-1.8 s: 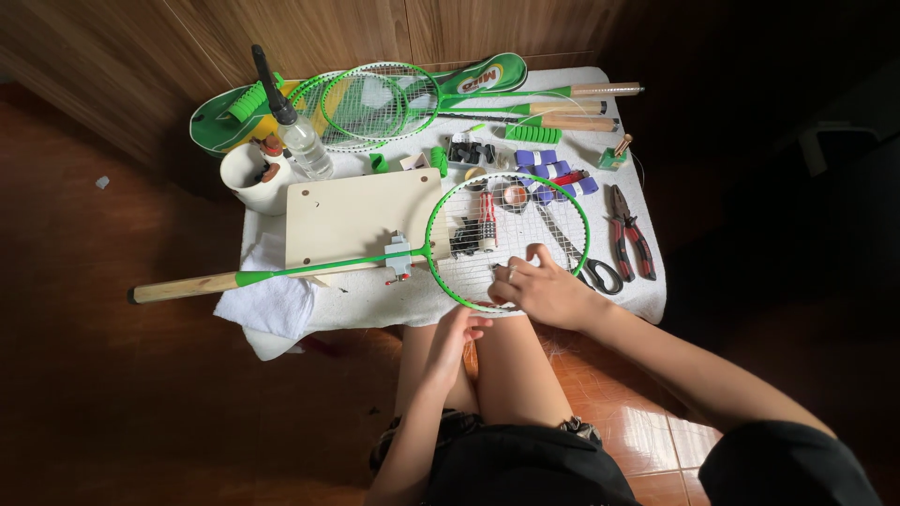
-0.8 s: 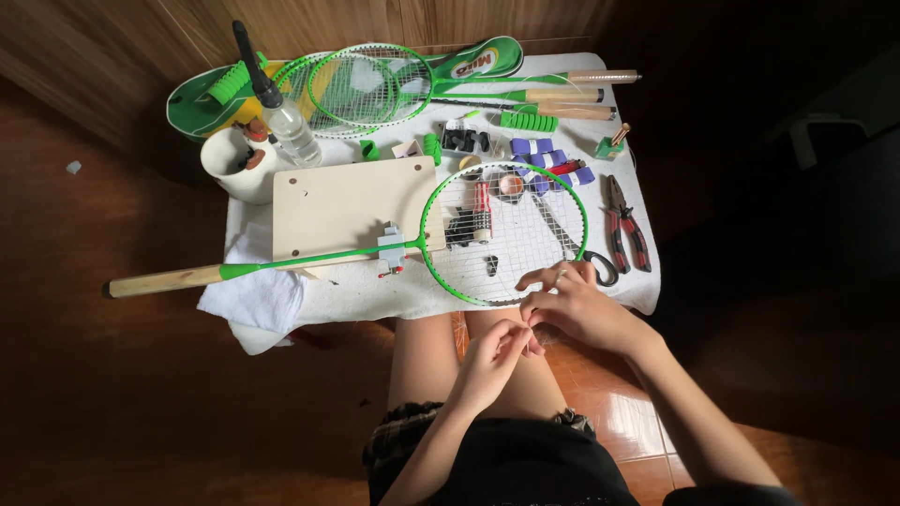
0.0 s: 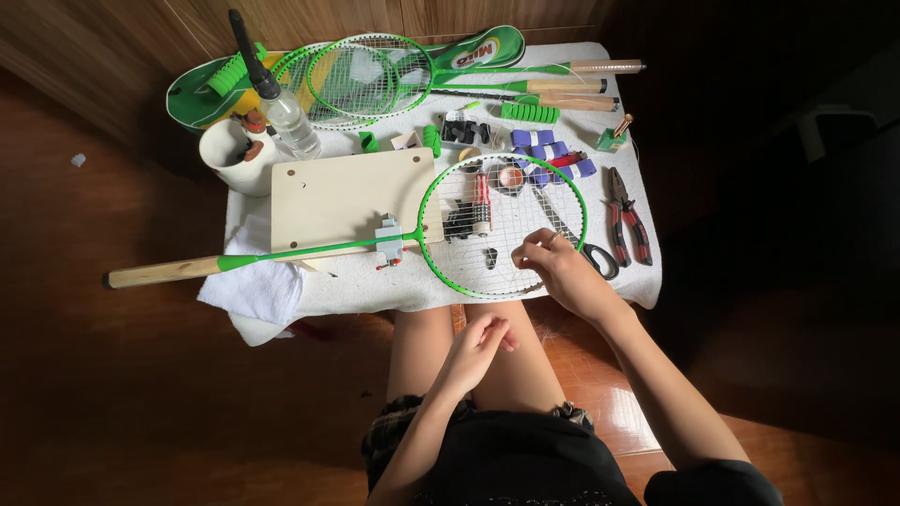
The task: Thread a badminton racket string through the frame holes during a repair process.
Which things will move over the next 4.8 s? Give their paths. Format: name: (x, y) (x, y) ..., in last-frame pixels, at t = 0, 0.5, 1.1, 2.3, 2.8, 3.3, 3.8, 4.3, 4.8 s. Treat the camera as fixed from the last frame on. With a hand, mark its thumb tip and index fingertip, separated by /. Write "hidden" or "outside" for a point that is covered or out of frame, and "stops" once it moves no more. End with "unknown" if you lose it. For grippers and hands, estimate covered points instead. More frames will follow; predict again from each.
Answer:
thin white racket string: (509, 287) (507, 290) (518, 322) (502, 302) (578, 345) (522, 310) (583, 342) (561, 314) (553, 317)
left hand: (506, 324)/(510, 334) (510, 314)/(515, 316) (528, 332)/(533, 339) (476, 280)/(499, 284) (473, 279)/(497, 289) (473, 280)/(502, 290) (472, 283)/(493, 285) (474, 283)/(502, 292) (473, 282)/(499, 292)
right hand: (528, 268)/(516, 260) (519, 275)/(510, 271) (534, 329)/(524, 320) (511, 294)/(504, 307) (649, 393)/(653, 395) (523, 310)/(520, 300) (647, 392)/(645, 380) (579, 303)/(590, 302) (581, 336)/(567, 328)

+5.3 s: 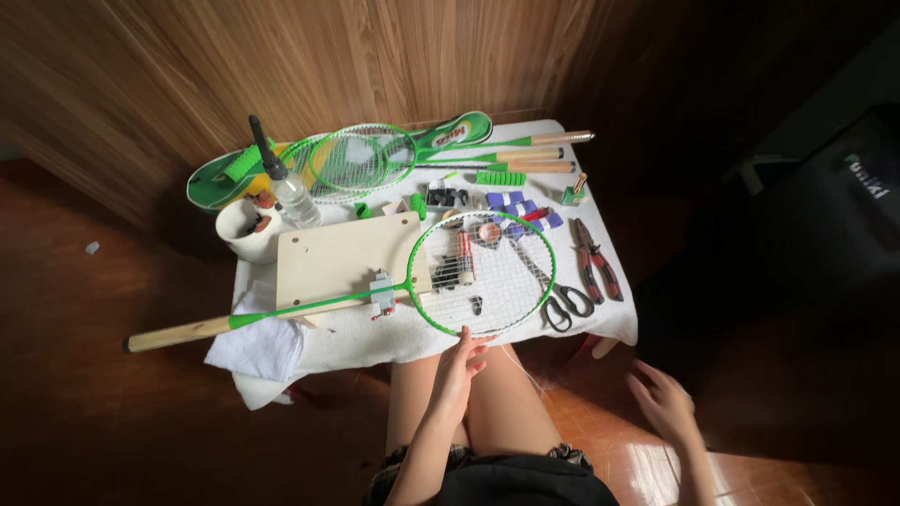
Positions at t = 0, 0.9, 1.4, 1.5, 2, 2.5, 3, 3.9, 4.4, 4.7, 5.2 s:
thin white racket string: (532, 377) (565, 401) (576, 361) (572, 359) (557, 395) (603, 380) (526, 288) (498, 402) stops
left hand: (464, 329)/(490, 337) (467, 335)/(487, 337) (465, 333)/(489, 338) (464, 332)/(491, 336) (468, 330)/(497, 343) (504, 355)/(509, 372) (539, 367)/(526, 368) (460, 331)/(464, 358) stops
right hand: (631, 380)/(639, 363) (655, 464)/(667, 460) (511, 355)/(508, 349) (505, 364)/(501, 357) (596, 434)/(595, 437) (606, 355)/(607, 323) (516, 214)/(510, 201) (486, 217)/(487, 219) (508, 295)/(493, 302) (511, 298)/(494, 304) (505, 286)/(491, 290)

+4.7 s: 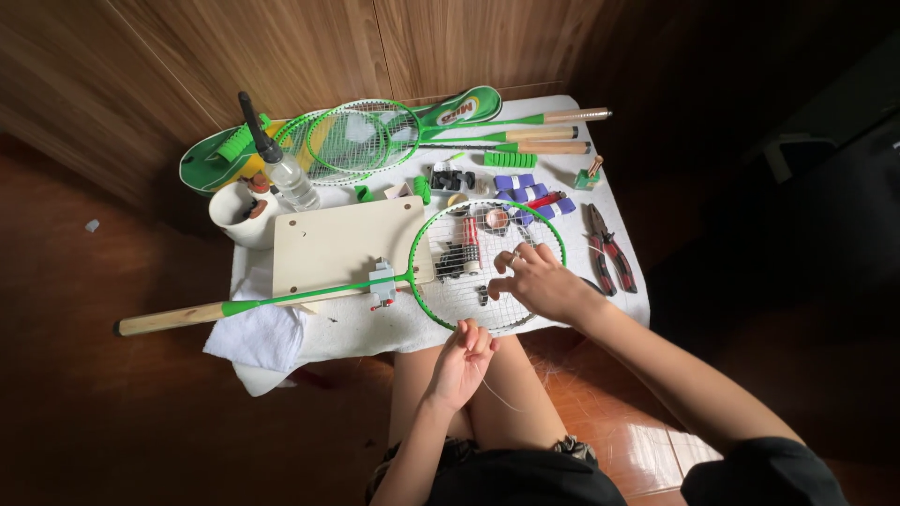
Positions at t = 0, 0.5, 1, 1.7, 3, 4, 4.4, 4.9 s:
thin white racket string: (499, 396) (497, 396) (495, 392) (496, 392) (496, 290) (528, 366) (491, 406) (492, 401)
left hand: (461, 320)/(466, 347) (465, 322)/(469, 349) (464, 323)/(471, 347) (463, 322)/(471, 348) (508, 347)/(509, 370) (484, 373)/(495, 390) (466, 353)/(480, 368) (465, 333)/(478, 341)
right hand: (513, 289)/(494, 294) (506, 276)/(492, 280) (500, 263)/(490, 269) (498, 237)/(482, 241) (490, 199)/(489, 202) (588, 327)/(571, 335) (500, 363)/(501, 364) (499, 358)/(507, 366)

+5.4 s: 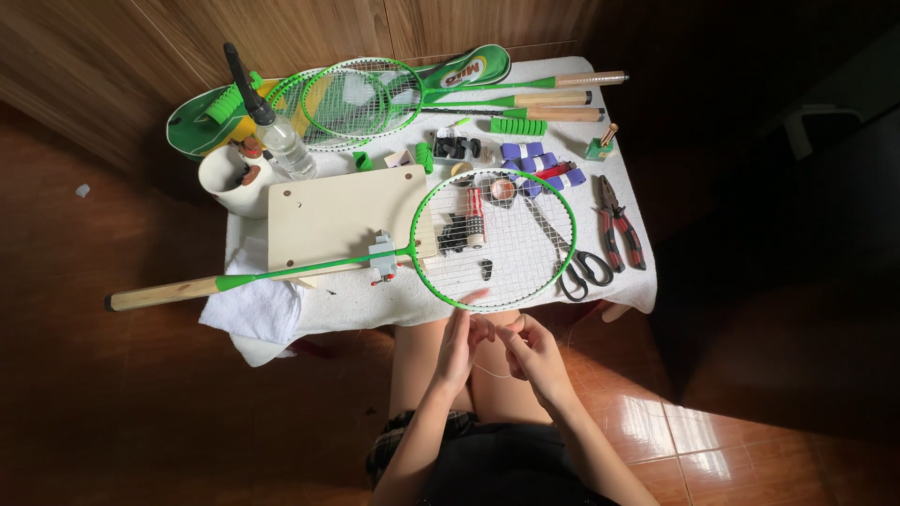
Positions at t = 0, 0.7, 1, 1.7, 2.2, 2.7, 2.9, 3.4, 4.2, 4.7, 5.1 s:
thin white racket string: (495, 374) (497, 371) (495, 349) (503, 383) (503, 380) (507, 373) (508, 373) (500, 367) (509, 369) (503, 366) (501, 362)
left hand: (466, 307)/(486, 298) (449, 302)/(499, 300) (446, 303)/(499, 301) (482, 309)/(487, 302) (479, 311)/(488, 303) (484, 309)/(493, 304) (482, 309)/(490, 304) (461, 300)/(478, 295) (473, 297)/(475, 292) (474, 296)/(479, 290) (433, 285)/(475, 280)
right hand: (504, 329)/(509, 338) (503, 323)/(505, 331) (499, 320)/(504, 324) (499, 323)/(513, 324) (499, 304)/(489, 289) (492, 292)/(486, 284) (492, 297)/(488, 284) (499, 277)/(491, 270) (492, 290)/(490, 272) (484, 293)/(477, 276) (489, 264)/(486, 258)

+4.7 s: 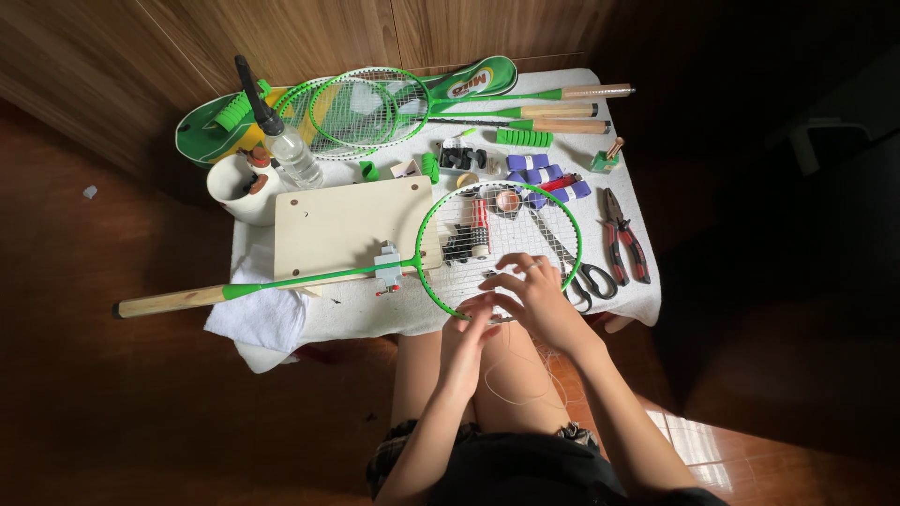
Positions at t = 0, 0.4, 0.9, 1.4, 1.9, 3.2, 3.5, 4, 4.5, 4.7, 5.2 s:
left hand: (484, 305)/(489, 298) (444, 293)/(485, 288) (418, 291)/(484, 286) (417, 287)/(479, 282) (441, 288)/(476, 284) (461, 294)/(476, 284) (453, 294)/(473, 286) (444, 294)/(462, 281) (447, 299)/(465, 280) (448, 296)/(466, 277) (436, 288)/(468, 274)
right hand: (495, 303)/(488, 286) (500, 273)/(497, 267) (510, 269)/(505, 262) (492, 276)/(488, 272) (494, 297)/(493, 285) (488, 294)/(486, 279) (480, 286)/(474, 276) (480, 286)/(482, 277) (484, 292)/(477, 278) (487, 283)/(483, 271) (478, 259)/(480, 248)

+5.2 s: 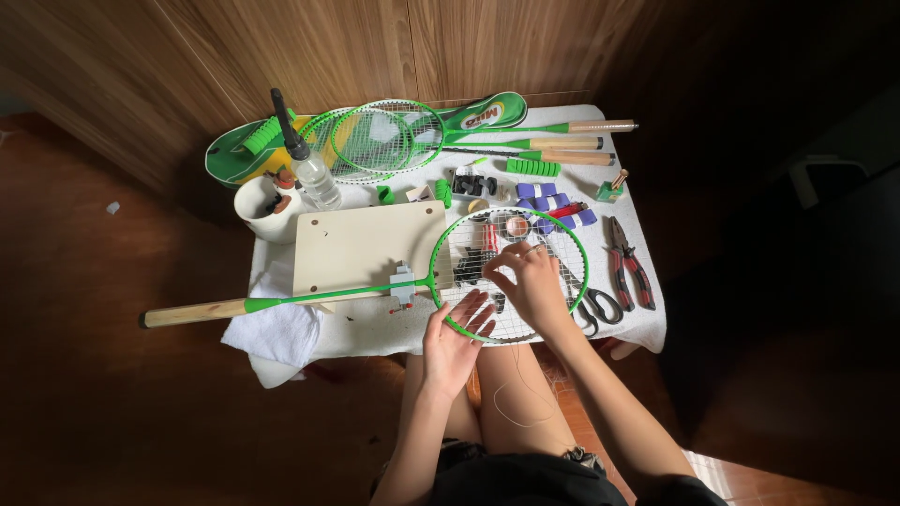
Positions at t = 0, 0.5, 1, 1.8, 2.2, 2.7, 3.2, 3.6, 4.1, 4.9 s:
left hand: (445, 304)/(476, 292) (441, 303)/(474, 289) (442, 304)/(471, 286) (440, 293)/(474, 280) (443, 294)/(475, 278) (439, 282)/(479, 272) (436, 282)/(476, 266) (437, 283)/(475, 267) (439, 284)/(476, 267) (420, 278)/(481, 265)
right hand: (487, 277)/(489, 267) (485, 293)/(485, 283) (489, 293)/(487, 283) (487, 277)/(493, 268) (485, 280)/(488, 274) (484, 272)/(479, 261) (485, 268)/(490, 259) (488, 269)/(496, 262) (487, 270)/(487, 263) (484, 259)/(485, 252)

